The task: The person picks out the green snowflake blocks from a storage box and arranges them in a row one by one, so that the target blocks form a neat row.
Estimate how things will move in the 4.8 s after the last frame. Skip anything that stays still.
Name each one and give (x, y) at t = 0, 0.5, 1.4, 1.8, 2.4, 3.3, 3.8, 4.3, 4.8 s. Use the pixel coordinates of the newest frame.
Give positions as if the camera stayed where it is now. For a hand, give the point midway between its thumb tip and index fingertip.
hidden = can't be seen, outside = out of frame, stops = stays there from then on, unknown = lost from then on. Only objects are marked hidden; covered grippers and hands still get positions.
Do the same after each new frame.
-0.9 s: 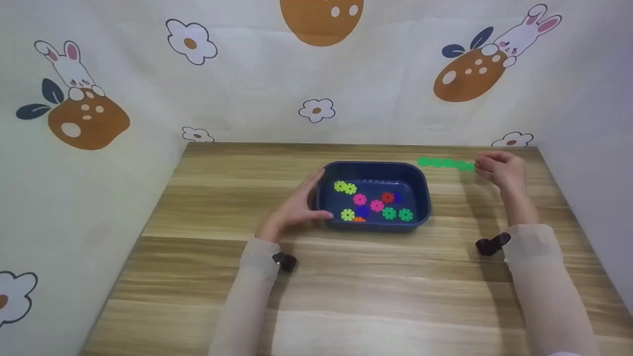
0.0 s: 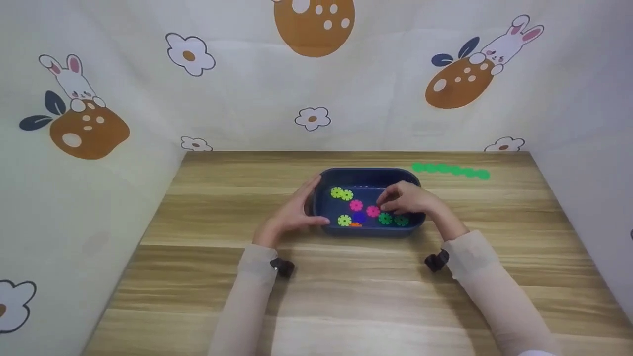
green snowflake block: (385, 219) (368, 225) hidden hidden (379, 196) (495, 160) (499, 174) stops
right hand: (376, 209) (374, 228) (358, 231) (360, 232) (379, 195) (494, 162) (500, 177) (499, 174) (443, 161)

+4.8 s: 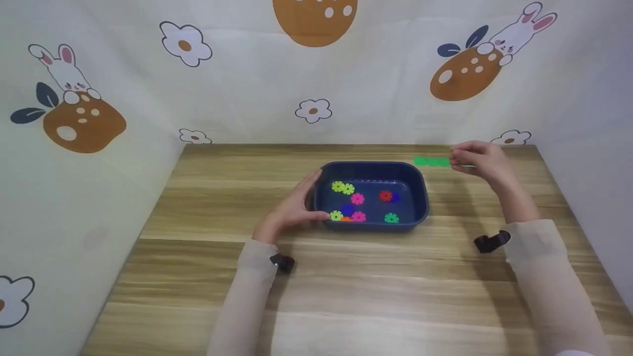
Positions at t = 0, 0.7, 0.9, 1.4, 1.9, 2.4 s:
green snowflake block: (391, 218) (391, 218) (389, 217) (386, 215) (382, 213) (421, 164)
right hand: (447, 155) (379, 214) (379, 224) (380, 226) (380, 215) (420, 165)

